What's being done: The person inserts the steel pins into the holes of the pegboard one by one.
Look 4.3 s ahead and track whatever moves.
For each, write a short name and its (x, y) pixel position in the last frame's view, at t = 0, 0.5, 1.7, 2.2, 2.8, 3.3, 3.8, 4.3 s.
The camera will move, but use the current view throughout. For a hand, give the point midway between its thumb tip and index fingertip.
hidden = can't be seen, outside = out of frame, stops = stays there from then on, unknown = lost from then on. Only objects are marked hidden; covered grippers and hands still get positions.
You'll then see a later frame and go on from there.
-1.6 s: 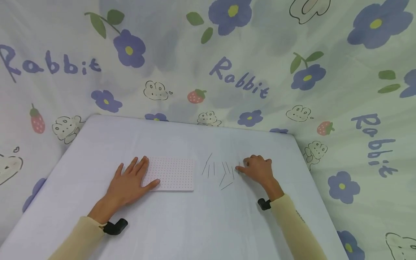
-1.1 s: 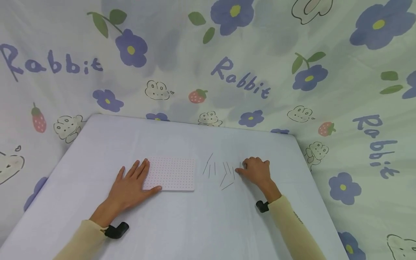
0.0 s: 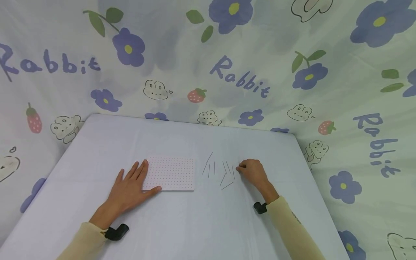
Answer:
thin steel pin: (239, 166) (238, 165) (237, 167) (234, 162) (207, 157) (187, 162) (174, 165) (167, 166)
right hand: (231, 169) (232, 169) (233, 168) (229, 164) (202, 159) (179, 161) (167, 164) (159, 164)

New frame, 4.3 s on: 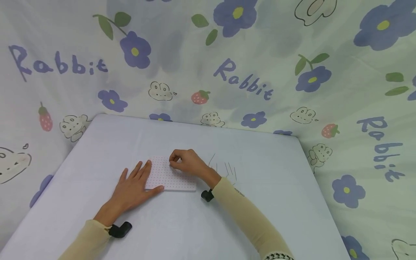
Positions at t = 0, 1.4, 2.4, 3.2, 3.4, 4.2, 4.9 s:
right hand: (162, 164) (171, 164) (227, 165) (228, 172) stops

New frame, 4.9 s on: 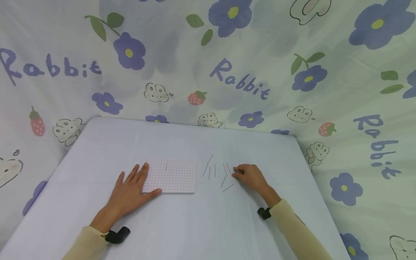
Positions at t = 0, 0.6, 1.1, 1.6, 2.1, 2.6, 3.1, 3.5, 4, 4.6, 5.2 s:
thin steel pin: (233, 172) (232, 171) (233, 171) (232, 171) (232, 171) (227, 165) (211, 163) (196, 162) (185, 162) (174, 165) (172, 168)
right hand: (227, 174) (227, 174) (228, 174) (228, 174) (228, 173) (222, 168) (207, 164) (191, 164) (178, 164) (167, 164) (165, 166)

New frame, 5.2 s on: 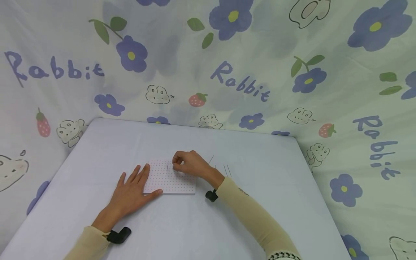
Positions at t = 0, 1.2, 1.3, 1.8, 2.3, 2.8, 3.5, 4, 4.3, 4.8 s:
right hand: (166, 167) (165, 170) (165, 170) (168, 168) (185, 164) (213, 165) (222, 167) stops

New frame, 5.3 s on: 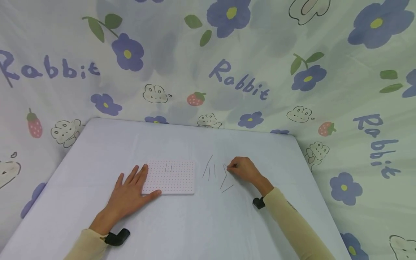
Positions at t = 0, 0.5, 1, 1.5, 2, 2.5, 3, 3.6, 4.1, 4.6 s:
thin steel pin: (226, 166) (225, 168) (224, 164) (212, 161) (200, 159) (189, 160) (180, 163) (174, 163) stops
right hand: (221, 170) (221, 172) (219, 167) (207, 164) (195, 162) (182, 161) (172, 161) (166, 162) stops

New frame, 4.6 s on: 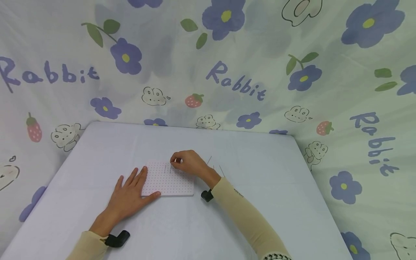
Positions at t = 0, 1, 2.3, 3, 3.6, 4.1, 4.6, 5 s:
thin steel pin: (226, 189) (226, 189) (226, 189) (226, 189) (226, 190) (226, 190) (227, 175) (221, 172)
right hand: (163, 165) (169, 166) (221, 176) (222, 189) (221, 192) (222, 192) (224, 177) (217, 175)

